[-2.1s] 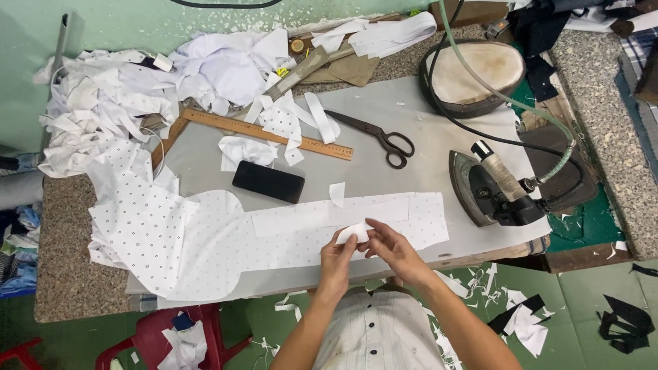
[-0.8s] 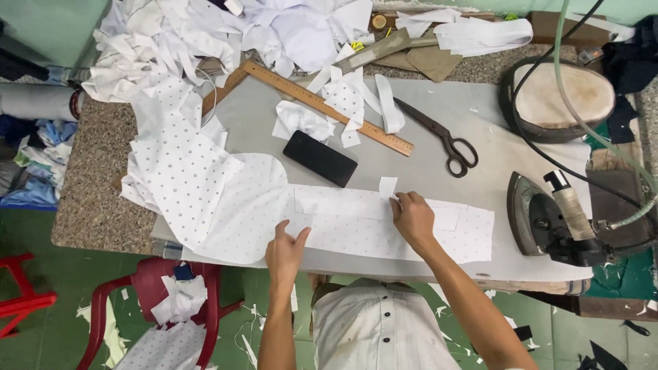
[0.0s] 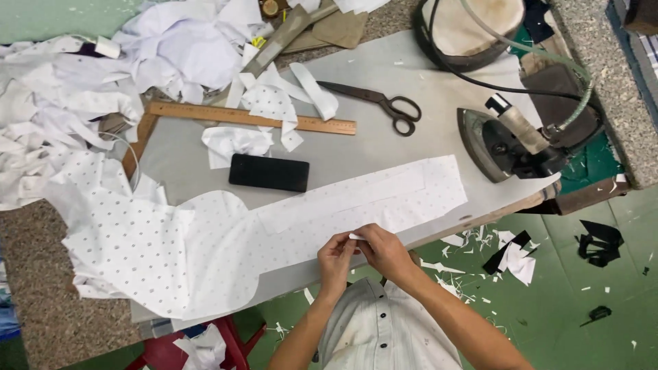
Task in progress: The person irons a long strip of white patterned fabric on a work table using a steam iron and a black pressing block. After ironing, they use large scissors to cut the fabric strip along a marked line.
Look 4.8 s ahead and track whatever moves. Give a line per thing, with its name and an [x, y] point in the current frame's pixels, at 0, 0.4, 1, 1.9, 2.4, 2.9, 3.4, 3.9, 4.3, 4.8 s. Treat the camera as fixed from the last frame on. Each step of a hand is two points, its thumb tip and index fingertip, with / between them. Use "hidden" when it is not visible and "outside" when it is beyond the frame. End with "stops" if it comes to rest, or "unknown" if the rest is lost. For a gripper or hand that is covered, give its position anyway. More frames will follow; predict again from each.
steam iron: [506, 145] [506, 145] [505, 139] [519, 123] [519, 123] [513, 124] [515, 143] [502, 149] [476, 158] [467, 159]
small white fabric piece: [355, 236] [400, 217] [383, 187] [392, 191] [392, 191] [392, 191] [392, 191] hidden hidden hidden
left hand: [353, 240]/[355, 233] [408, 214]/[407, 208] [409, 188]/[405, 184] [432, 200]/[409, 181] [432, 200]/[410, 181] [442, 201]/[412, 188] [450, 193]/[422, 173] [449, 195]/[423, 172] [449, 193]/[423, 172] [436, 193]/[420, 183]
right hand: [360, 239]/[356, 233] [417, 218]/[410, 203] [501, 133]/[518, 103] [420, 142]/[418, 119] [409, 181]/[397, 159] [506, 118]/[514, 89] [516, 139]/[511, 123] [509, 152]/[505, 127] [476, 166]/[475, 144] [464, 166]/[468, 149]

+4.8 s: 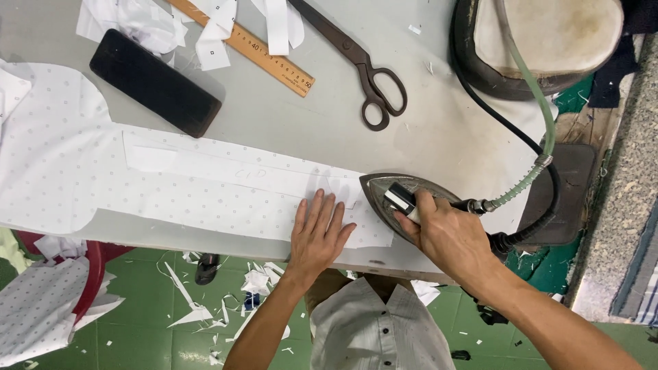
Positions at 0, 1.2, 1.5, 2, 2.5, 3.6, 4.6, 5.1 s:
steam iron: [413, 209] [426, 208] [416, 209] [408, 207] [399, 204] [402, 203] [357, 194] [365, 195]
left hand: [357, 224]/[345, 204] [365, 232]/[351, 196] [365, 231]/[349, 195] [366, 230]/[349, 193] [363, 228]/[347, 193] [362, 227]/[343, 194] [405, 255]/[365, 253] [261, 168]/[215, 146]
right hand: [400, 219]/[421, 199] [413, 212]/[436, 192] [403, 216]/[424, 196] [394, 216]/[414, 198] [385, 214]/[404, 193] [385, 211]/[406, 189] [341, 206]/[342, 173] [337, 203]/[357, 187]

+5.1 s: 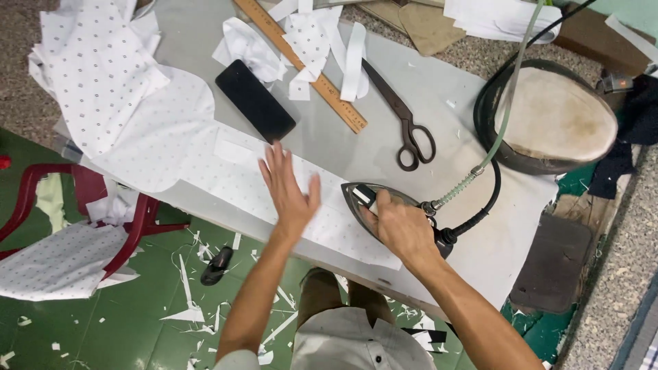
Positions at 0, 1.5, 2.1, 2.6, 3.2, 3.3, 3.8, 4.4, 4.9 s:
steam iron: [389, 214] [387, 223] [383, 222] [383, 223] [391, 223] [391, 222] [395, 221] [429, 244] [497, 262]
black pressing block: [255, 101] [270, 178] [240, 169] [240, 166] [240, 167] [239, 167] [262, 174] [310, 191] [386, 211]
left hand: [316, 173]/[290, 149] [288, 185]/[277, 164] [257, 173]/[241, 155] [256, 174]/[241, 155] [258, 174]/[243, 155] [258, 174]/[243, 156] [276, 187]/[274, 161] [320, 211]/[329, 183] [403, 233]/[402, 203]
right hand: [366, 214]/[384, 206] [367, 214]/[386, 210] [364, 210]/[385, 209] [363, 213]/[385, 209] [365, 215]/[384, 211] [363, 218]/[384, 211] [363, 217]/[383, 212] [401, 233]/[419, 235] [469, 288]/[507, 265]

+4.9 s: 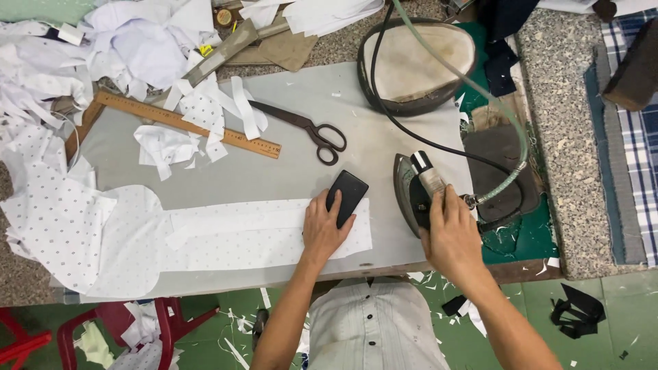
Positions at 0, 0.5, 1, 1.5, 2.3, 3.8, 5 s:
steam iron: [430, 197] [428, 200] [390, 197] [227, 213] [233, 214] [201, 214] [199, 214]
left hand: [355, 216]/[340, 192] [352, 217]/[339, 195] [222, 256]/[204, 247] [195, 242]/[178, 222] [192, 243]/[178, 224] [194, 240]/[176, 221] [187, 243]/[168, 226]
right hand: [422, 232]/[437, 196] [411, 189]/[436, 171] [374, 185]/[399, 168] [220, 227]/[223, 206] [232, 230]/[233, 211] [197, 228]/[201, 209] [196, 228]/[201, 209]

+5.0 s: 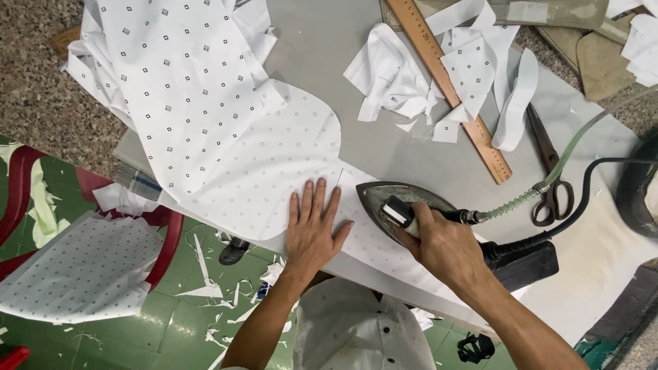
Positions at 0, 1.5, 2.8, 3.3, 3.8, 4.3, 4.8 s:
steam iron: [413, 217] [390, 209] [372, 207] [369, 201] [373, 208] [370, 201] [362, 208]
black pressing block: [519, 266] [519, 266] [529, 270] [453, 303] [295, 286] [271, 163] [261, 160]
left hand: [354, 223]/[339, 188] [354, 222]/[336, 190] [515, 294]/[508, 295] [464, 334]/[462, 297] [301, 320]/[285, 284] [288, 182]/[271, 147] [278, 175]/[267, 144]
right hand: [401, 231]/[414, 210] [378, 215]/[396, 197] [338, 192]/[365, 176] [342, 183]/[369, 176] [342, 190]/[373, 178] [353, 192]/[365, 163] [366, 179]/[384, 180]

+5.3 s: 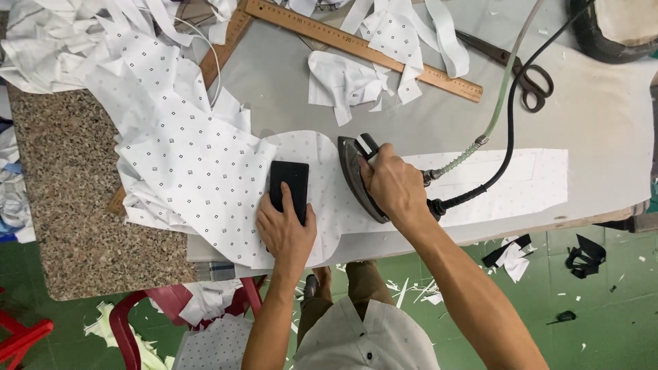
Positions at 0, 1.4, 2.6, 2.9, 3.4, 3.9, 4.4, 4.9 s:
steam iron: [372, 178] [370, 185] [382, 171] [392, 169] [515, 172] [631, 182] outside outside
black pressing block: [288, 197] [287, 203] [309, 195] [315, 195] [413, 175] [538, 171] [625, 156] [619, 121]
left hand: [307, 204]/[284, 182] [304, 205]/[281, 184] [308, 201]/[288, 183] [315, 200]/[292, 183] [390, 194]/[407, 155] [492, 191]/[510, 154] [573, 177]/[590, 143] [581, 142]/[595, 109]
right hand: [361, 162]/[383, 167] [359, 164]/[381, 168] [352, 154]/[374, 156] [362, 169]/[382, 162] [492, 184]/[503, 170] [614, 175]/[618, 169] outside outside

